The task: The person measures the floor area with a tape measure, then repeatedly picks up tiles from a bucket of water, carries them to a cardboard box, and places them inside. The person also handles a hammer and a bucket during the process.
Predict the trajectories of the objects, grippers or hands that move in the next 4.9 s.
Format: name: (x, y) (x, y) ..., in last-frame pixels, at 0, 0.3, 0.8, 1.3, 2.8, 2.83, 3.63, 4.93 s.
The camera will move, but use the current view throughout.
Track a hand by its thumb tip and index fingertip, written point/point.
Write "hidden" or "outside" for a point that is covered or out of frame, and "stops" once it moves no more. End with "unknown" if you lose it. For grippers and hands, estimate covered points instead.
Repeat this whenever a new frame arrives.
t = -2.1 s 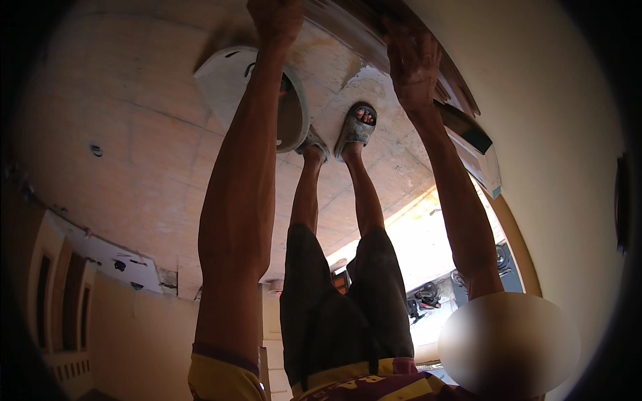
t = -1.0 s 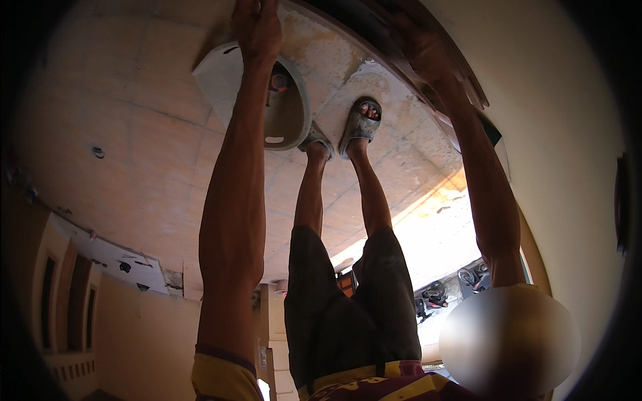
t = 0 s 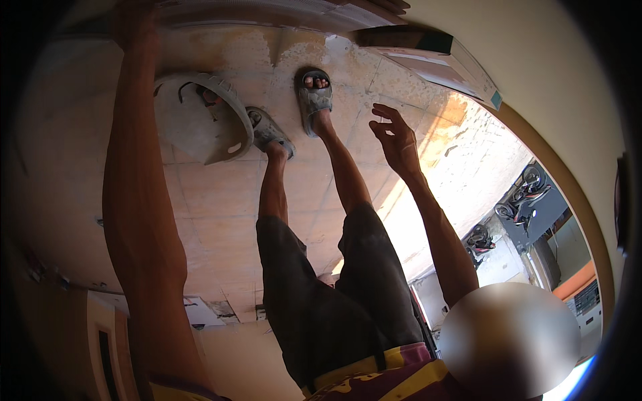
Mulia Tile cardboard box: (436, 58) (436, 58) (457, 84) (434, 70) (469, 81) (470, 81) (452, 65) (436, 58)
left hand: (115, 6)/(117, 2) (245, 35)/(235, 33) (398, 18)/(405, 28) (401, 18)/(403, 28) (444, 59)/(467, 55) (445, 58)/(467, 55) (427, 55)/(408, 29) (384, 40)/(368, 26)
right hand: (374, 124)/(378, 107) (468, 109)/(449, 106) (459, 55)/(448, 59) (474, 76)/(464, 72) (479, 96)/(491, 94) (480, 97)/(492, 95) (490, 91)/(493, 92) (458, 96)/(476, 97)

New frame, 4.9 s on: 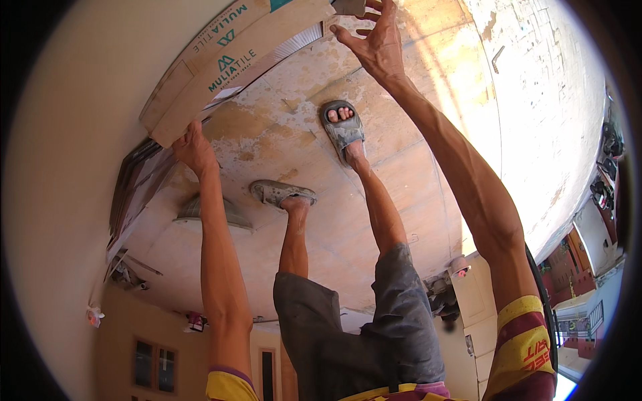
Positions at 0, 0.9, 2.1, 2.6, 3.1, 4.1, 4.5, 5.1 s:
Mulia Tile cardboard box: (236, 55) (197, 70) (189, 69) (181, 66) (227, 43) (233, 55) (244, 50) (243, 46)
left hand: (198, 114)/(189, 114) (239, 87)/(228, 93) (236, 99)/(225, 101) (248, 82)/(253, 84) (277, 77)/(270, 83) (255, 94)/(250, 91) (183, 116)/(183, 121) (184, 108)/(174, 121)
right hand: (339, 29)/outside (339, 36)/(358, 19) (339, 30)/(358, 14) (347, 26)/(355, 18) (383, 19)/(387, 17) (333, 77)/(327, 67) outside outside

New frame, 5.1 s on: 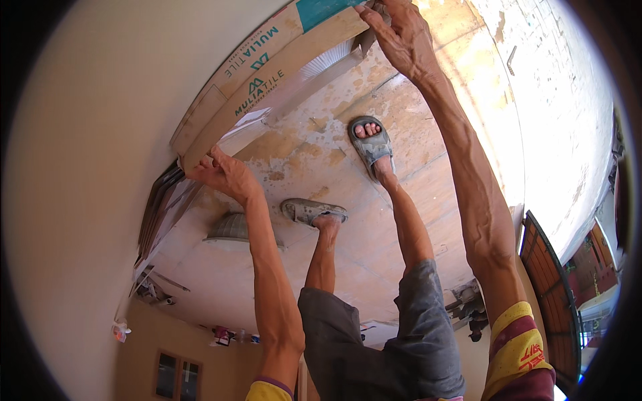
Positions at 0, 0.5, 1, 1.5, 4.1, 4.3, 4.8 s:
Mulia Tile cardboard box: (263, 75) (282, 90) (295, 114) (299, 111) (172, 121) (227, 91) (227, 91)
stack of tan ceramic tiles: hidden hidden hidden hidden (251, 118) (284, 101) (293, 98)
left hand: (211, 141)/(201, 154) (223, 153)/(190, 162) (227, 178)/(212, 144) (224, 120)/(220, 143) (186, 147)/(197, 155) (192, 139)/(189, 153) (189, 140)/(185, 152)
right hand: (356, 14)/outside (337, 50)/outside (358, 48)/(343, 20) (361, 51)/(344, 27) outside (339, 24)/(359, 13) outside

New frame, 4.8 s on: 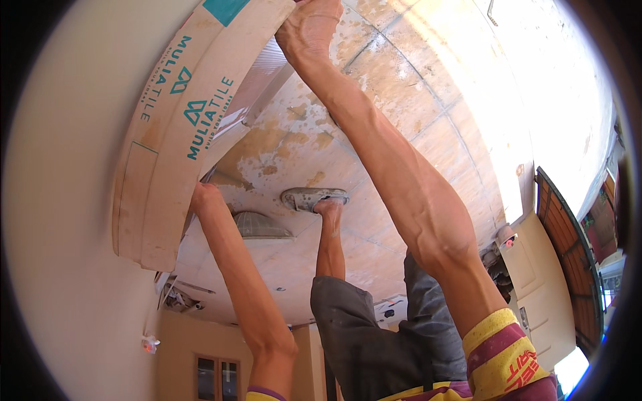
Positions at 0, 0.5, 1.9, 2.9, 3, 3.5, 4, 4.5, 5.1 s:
stack of tan ceramic tiles: (246, 100) (250, 90) (448, 306) hidden hidden hidden hidden hidden hidden
left hand: (166, 162)/(167, 172) (179, 181)/(185, 177) (363, 363)/(355, 346) unknown
right hand: outside (297, 15)/outside (475, 343)/(472, 318) unknown

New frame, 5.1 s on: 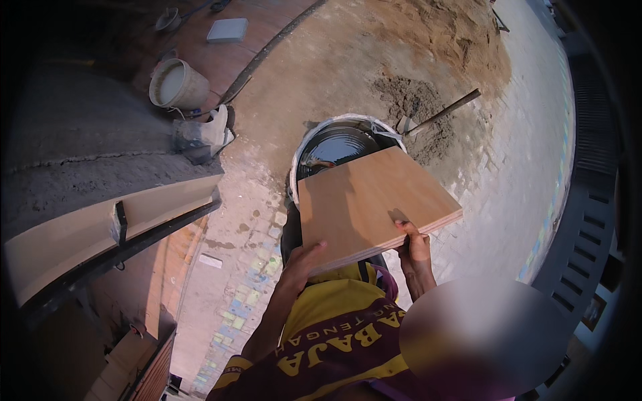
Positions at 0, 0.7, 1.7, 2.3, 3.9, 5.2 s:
stack of tan ceramic tiles: (371, 206) (350, 167) (351, 158) (346, 162) (346, 156) hidden
left hand: (322, 241)/(327, 239) (282, 172)/(281, 175) (289, 168)/(287, 171) (289, 169)/(288, 171) (293, 166)/(290, 168) (281, 278)/(277, 273)
right hand: (402, 222)/(401, 217) (364, 166)/(366, 164) (348, 148)/(343, 149) (349, 148)/(344, 149) (346, 159)/(341, 156) (438, 168)/(456, 153)

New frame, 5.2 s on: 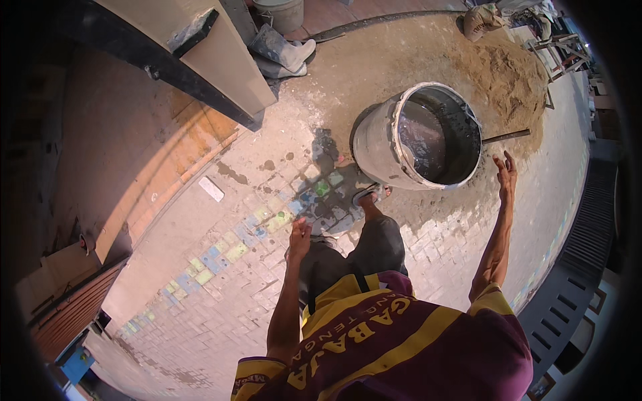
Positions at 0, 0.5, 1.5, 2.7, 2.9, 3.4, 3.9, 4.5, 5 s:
Mulia Tile cardboard box: hidden (195, 31) (195, 31) (213, 22) (217, 24) (211, 25) (196, 33) (115, 45) (103, 39)
stack of tan ceramic tiles: hidden hidden (168, 42) (192, 23) (196, 23) (188, 26) (175, 31) (104, 40) (57, 69)
left hand: (328, 222)/(321, 217) (205, 266)/(205, 263) (139, 251)/(144, 251) (75, 183)/(79, 193) (73, 175)/(76, 185) (79, 169)/(82, 177) (81, 166)/(85, 172) (105, 69)/(107, 61) (97, 91)/(103, 78)
right hand: (518, 170)/(532, 164) (387, 245)/(404, 234) (168, 136)/(175, 126) (216, 35)/(226, 24) (217, 36)/(229, 27) (206, 39)/(217, 35) (194, 47)/(200, 41) (122, 56)/(124, 52) (70, 78)/(75, 71)

